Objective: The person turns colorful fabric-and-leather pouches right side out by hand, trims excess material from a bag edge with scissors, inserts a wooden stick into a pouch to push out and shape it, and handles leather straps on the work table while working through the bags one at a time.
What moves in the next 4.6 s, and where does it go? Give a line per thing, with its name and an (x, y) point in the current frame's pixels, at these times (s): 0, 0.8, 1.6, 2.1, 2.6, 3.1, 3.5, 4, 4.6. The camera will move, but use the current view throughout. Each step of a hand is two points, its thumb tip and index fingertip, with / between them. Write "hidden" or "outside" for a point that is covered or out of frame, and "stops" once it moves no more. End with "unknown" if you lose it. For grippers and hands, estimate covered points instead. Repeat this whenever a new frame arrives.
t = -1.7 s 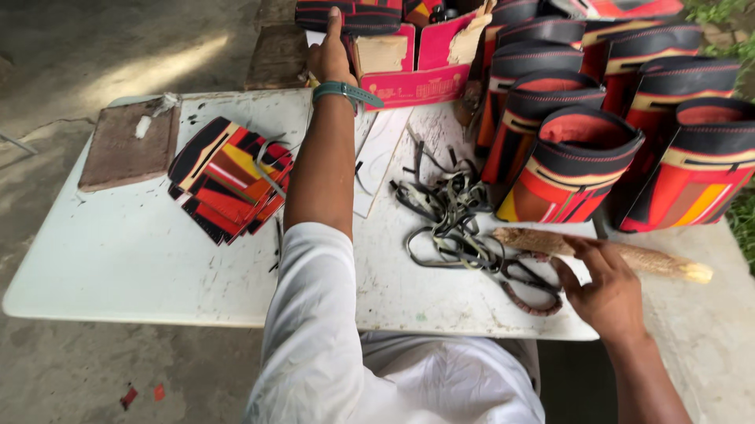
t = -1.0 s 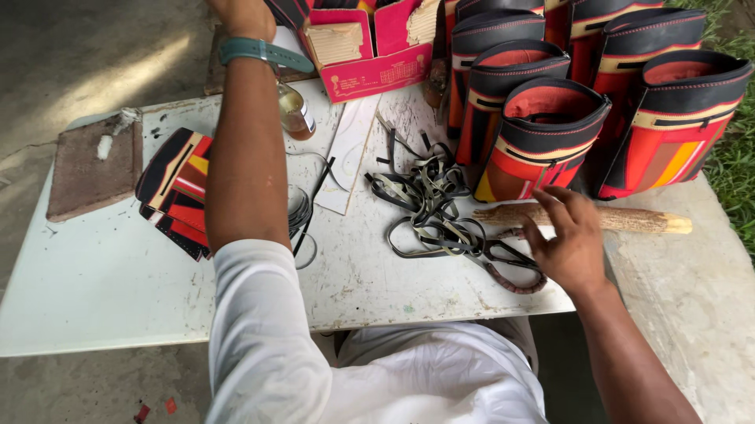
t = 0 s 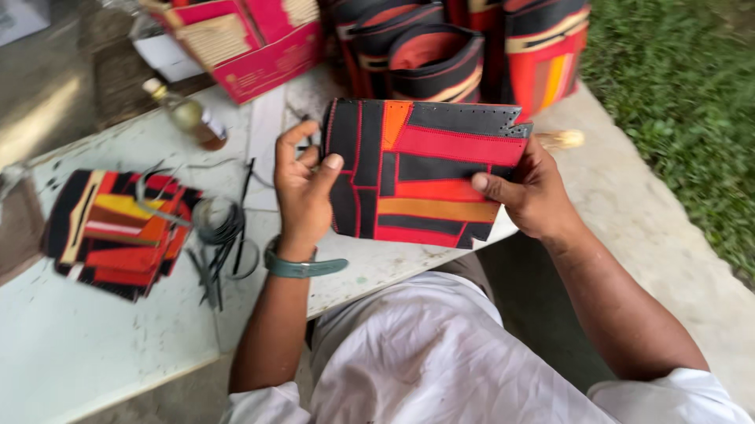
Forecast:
red and black patchwork pouch: (422, 172) (494, 220) (523, 237) (530, 225) (547, 236) (541, 240) (546, 246) (550, 232) (622, 185)
left hand: (338, 157)/(322, 123) (421, 205)/(395, 204) (557, 197)/(537, 179) (516, 203)/(527, 179) (542, 216)/(548, 206) (542, 210)/(543, 199) (543, 230)/(546, 223) (553, 194)/(536, 184) (557, 207)/(561, 192)
right hand: (476, 177)/(486, 123) (549, 233)/(551, 222) (574, 216)/(572, 123) (546, 201)/(534, 156) (578, 218)/(559, 212) (578, 229)/(551, 210) (574, 245)/(552, 236) (564, 194)/(549, 191) (621, 239)/(664, 191)

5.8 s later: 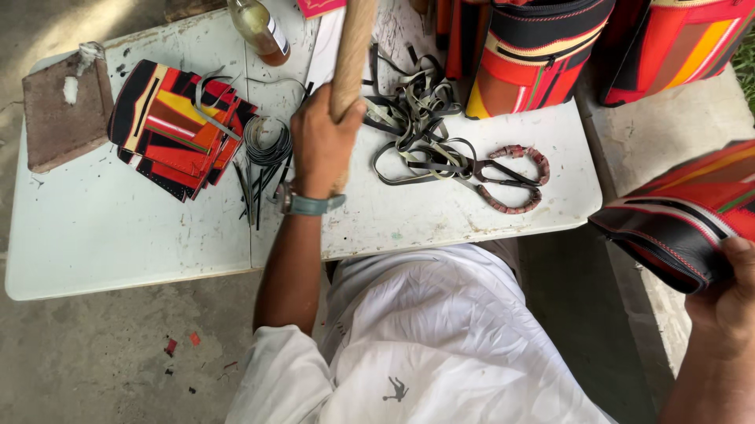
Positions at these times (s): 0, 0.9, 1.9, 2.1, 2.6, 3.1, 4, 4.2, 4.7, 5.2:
red and black patchwork pouch: (687, 212) (657, 137) (623, 155) (606, 157) (596, 158) (601, 169) (600, 139) (654, 131) (604, 187) (668, 226)
wooden stick: (350, 71) (348, 126) stops
left hand: (360, 105)/(346, 101) (621, 211)/(644, 120) (604, 178)/(606, 128) (588, 177)/(592, 130) (593, 170)/(584, 120) (610, 170)/(610, 150) (594, 60)/outside (615, 103)/(587, 37) (607, 106)/(596, 35) (684, 198)/(672, 99)
right hand: (729, 254)/(710, 252) (672, 182)/(660, 138) (616, 192)/(631, 158) (633, 186)/(611, 158) (597, 176)/(588, 193) (622, 161)/(610, 186) (675, 253)/(665, 242) (659, 244)/(676, 212) (576, 246)/(592, 182) (614, 169)/(605, 131)

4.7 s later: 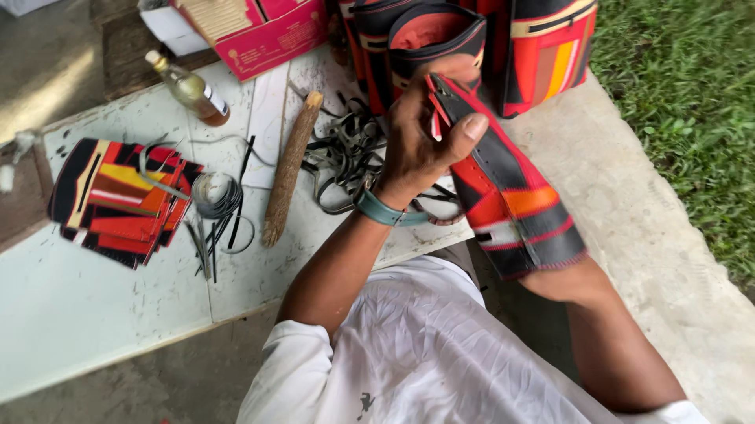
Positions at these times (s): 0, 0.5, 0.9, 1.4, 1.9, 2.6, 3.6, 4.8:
red and black patchwork pouch: (501, 183) (562, 206) (578, 201) (562, 203) (558, 200) (563, 215) (528, 203) (514, 196)
left hand: (479, 117)/(461, 67) (558, 180)/(525, 106) (527, 148)/(538, 98) (510, 144)/(527, 110) (497, 162)/(481, 169) (487, 154)/(485, 146) (472, 143)/(475, 135) (447, 157)/(445, 159)
right hand: (499, 238)/(497, 181) (516, 169)/(504, 140) (556, 150)/(544, 119) (532, 156)/(529, 125) (511, 169)/(519, 134) (509, 180)/(512, 134) (496, 150)/(482, 131) (481, 173)/(472, 140)

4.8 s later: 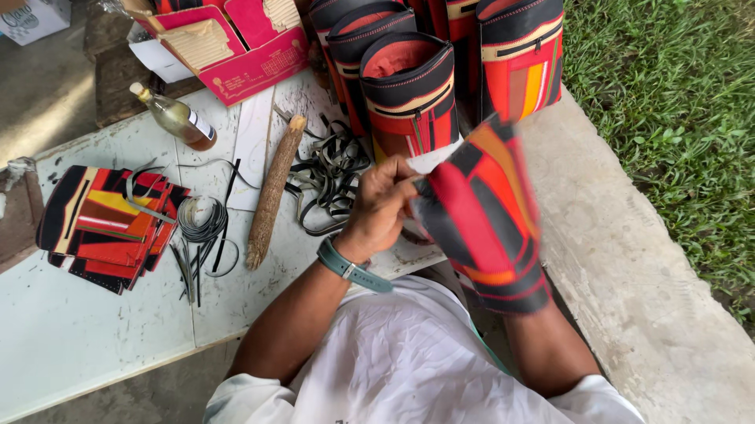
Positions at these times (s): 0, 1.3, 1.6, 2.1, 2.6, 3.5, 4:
red and black patchwork pouch: (486, 218) (504, 234) (411, 238) (423, 276) (491, 246) (494, 216) (481, 225)
left hand: (421, 179)/(419, 182) (450, 184)/(442, 173) (408, 189)/(407, 175) (452, 239)/(456, 224) (456, 214)/(467, 202) (448, 266)/(441, 263) (421, 233)/(412, 233)
right hand: (451, 197)/(441, 164) (470, 210)/(466, 166) (618, 350)/(584, 332) (490, 231)/(496, 213) (512, 209)/(484, 170) (537, 245)/(508, 225) (537, 264)/(528, 243)

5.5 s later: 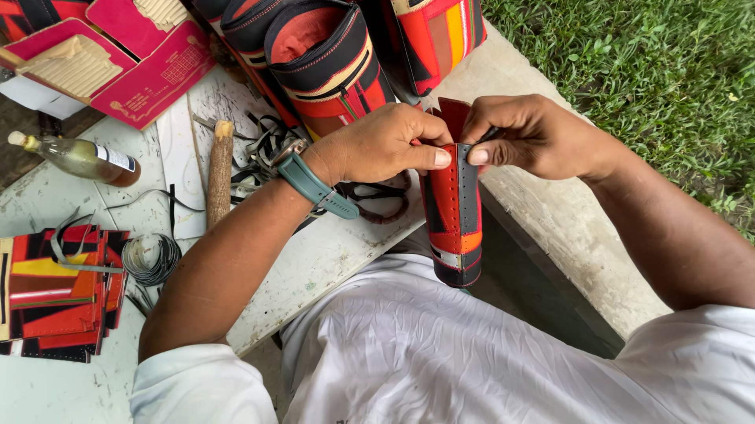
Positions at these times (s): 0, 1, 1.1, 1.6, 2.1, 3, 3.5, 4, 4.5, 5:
red and black patchwork pouch: (453, 200) (450, 187) (453, 184) (460, 186) (464, 155) (454, 182) (444, 189) (438, 194) (434, 187) (464, 111)
left hand: (443, 161)/(442, 162) (453, 146)/(433, 127) (449, 147)/(426, 131) (446, 157)/(445, 130) (472, 169)/(450, 151) (445, 154)/(448, 147) (449, 149)/(442, 143) (451, 137)/(438, 136) (445, 154)/(438, 127) (445, 162)/(440, 130)
right hand: (480, 161)/(472, 156) (460, 122)/(463, 113) (460, 121)/(463, 113) (478, 145)/(474, 131) (504, 158)/(502, 135) (483, 160)/(470, 153) (479, 149)/(482, 153) (468, 140)/(473, 126) (452, 139)/(445, 126) (484, 160)/(508, 118)

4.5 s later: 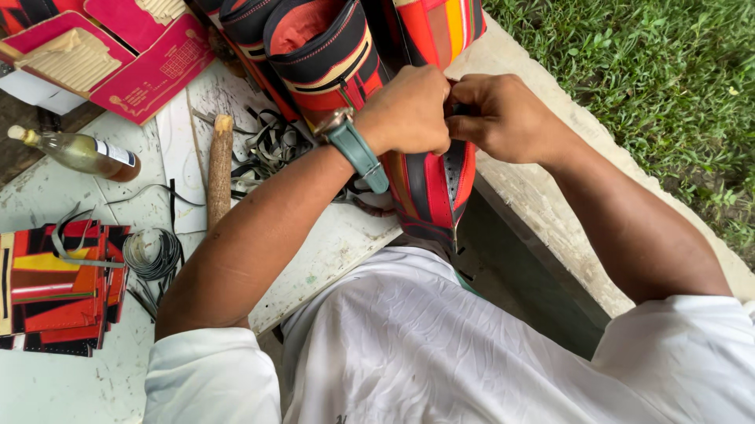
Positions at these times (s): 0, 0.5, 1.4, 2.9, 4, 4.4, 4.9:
red and black patchwork pouch: (434, 179) (464, 103) (459, 148) (458, 193) (459, 145) (466, 170) (465, 154)
left hand: (445, 146)/(437, 119) (445, 154)/(439, 122) (468, 141)/(447, 101) (474, 162)/(464, 147) (472, 103)/(457, 96) (479, 132)/(461, 125) (475, 129)/(463, 123)
right hand: (451, 130)/(444, 118) (484, 152)/(507, 110) (481, 126)/(482, 133) (499, 167)/(486, 117) (487, 123)/(503, 114) (505, 128)/(504, 132) (494, 133)/(490, 122)

